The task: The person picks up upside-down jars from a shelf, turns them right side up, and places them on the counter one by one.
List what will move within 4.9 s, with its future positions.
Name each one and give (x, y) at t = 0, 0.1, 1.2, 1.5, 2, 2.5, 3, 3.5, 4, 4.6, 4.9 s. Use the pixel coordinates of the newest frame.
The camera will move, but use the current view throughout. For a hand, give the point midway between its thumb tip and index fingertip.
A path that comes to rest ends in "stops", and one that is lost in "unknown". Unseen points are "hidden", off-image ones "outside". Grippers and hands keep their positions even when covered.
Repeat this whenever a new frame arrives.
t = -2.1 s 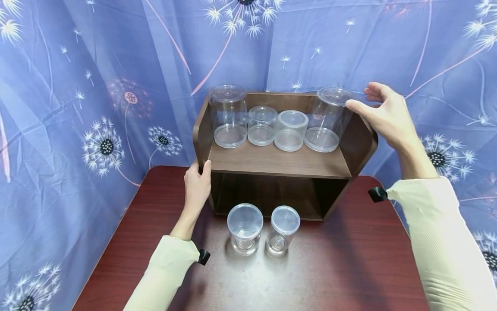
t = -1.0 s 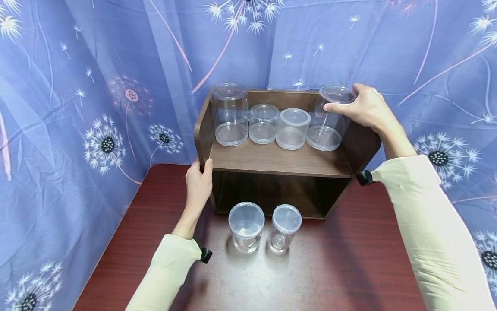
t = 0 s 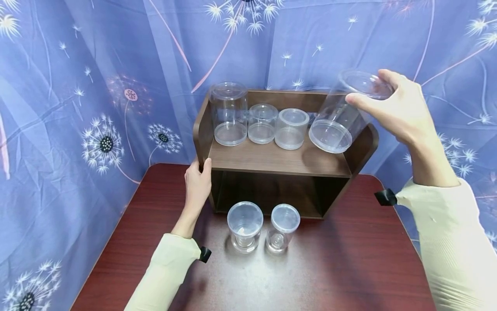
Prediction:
tall clear plastic jar with lid: (347, 111) (352, 111) (397, 139) (398, 156) (395, 179) (379, 195) (364, 201) (352, 207) (347, 208) (337, 206) (331, 205)
left hand: (211, 163) (211, 163) (212, 160) (212, 159) (212, 162) (212, 161) (212, 162) (212, 160) (200, 163) (250, 195) (270, 209)
right hand: (371, 82) (377, 83) (431, 121) (434, 141) (429, 168) (410, 186) (395, 191) (380, 196) (376, 198) (368, 197) (362, 195)

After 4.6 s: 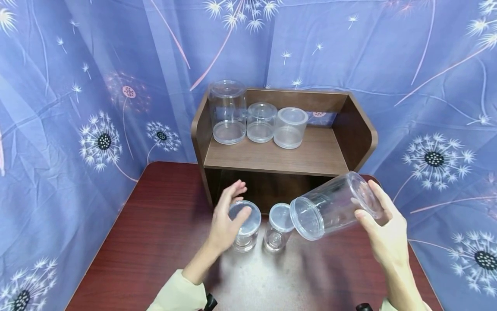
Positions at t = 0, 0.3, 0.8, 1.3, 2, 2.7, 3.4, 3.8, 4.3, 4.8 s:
tall clear plastic jar with lid: (335, 206) (329, 205) (319, 204) (312, 205) (304, 205) (286, 205) (278, 221) (270, 226) (259, 232) (253, 241)
left hand: (248, 194) (268, 208) (281, 213) (284, 216) (278, 214) (257, 210) (245, 218) (238, 221) (234, 225) (240, 231)
right hand: (366, 197) (360, 195) (351, 194) (344, 193) (338, 195) (350, 184) (359, 167) (352, 165) stops

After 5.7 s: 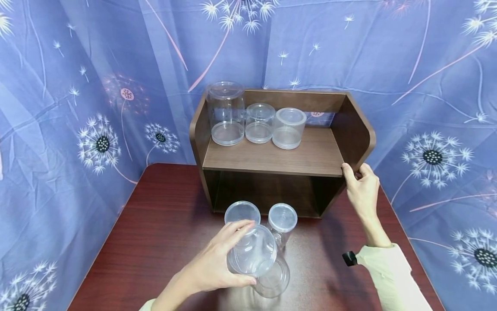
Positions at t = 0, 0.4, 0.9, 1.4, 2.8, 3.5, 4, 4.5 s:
tall clear plastic jar with lid: (259, 260) (262, 269) (268, 273) (268, 270) (265, 265) stops
left hand: (257, 252) (266, 262) (273, 272) (273, 270) (270, 265) (260, 235) (225, 151) (207, 93)

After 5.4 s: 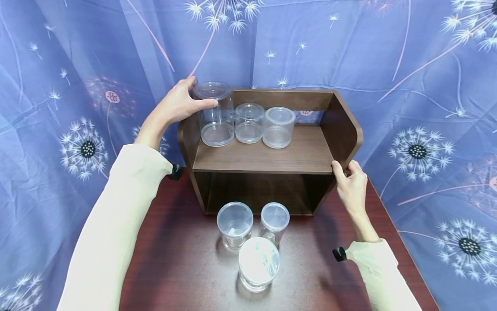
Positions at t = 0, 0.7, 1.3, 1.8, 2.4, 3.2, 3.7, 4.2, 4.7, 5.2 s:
tall clear plastic jar with lid: (215, 115) (215, 114) (212, 112) (212, 110) (221, 135) (234, 174) (249, 187) (262, 196) (276, 197) (283, 201)
left hand: (210, 90) (215, 90) (210, 84) (202, 82) (208, 111) (219, 152) (229, 166) (240, 176) (253, 178) (260, 183)
right hand: (339, 165) (339, 165) (339, 165) (339, 165) (338, 165) (337, 164) (336, 163) (346, 173) (321, 207) (308, 224)

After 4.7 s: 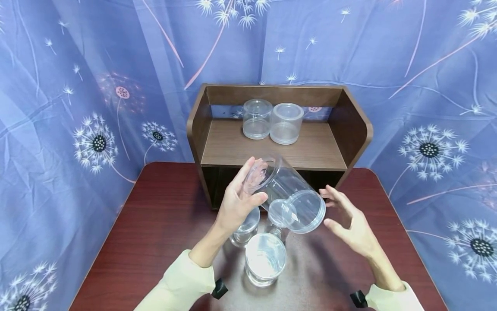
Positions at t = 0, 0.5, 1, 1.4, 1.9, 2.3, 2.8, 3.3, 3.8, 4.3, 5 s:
tall clear plastic jar with lid: (284, 194) (291, 198) (297, 202) (300, 202) (305, 202) (314, 202) (334, 204) (351, 204) (357, 205) (354, 209) (349, 216)
left hand: (262, 174) (268, 179) (271, 184) (275, 187) (280, 191) (277, 194) (243, 179) (204, 168) (191, 161) (199, 156) (209, 155)
right hand: (329, 204) (316, 221) (316, 222) (319, 220) (327, 217) (339, 213) (362, 211) (382, 207) (390, 206) (389, 207) (380, 213)

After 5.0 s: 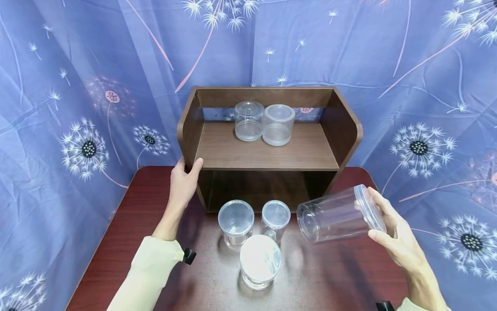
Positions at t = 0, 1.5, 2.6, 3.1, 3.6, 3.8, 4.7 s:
tall clear plastic jar with lid: (341, 215) (332, 222) (306, 246) (302, 249) stops
right hand: (372, 211) (347, 218) (315, 240) (310, 245) (307, 247) (306, 248) (318, 224)

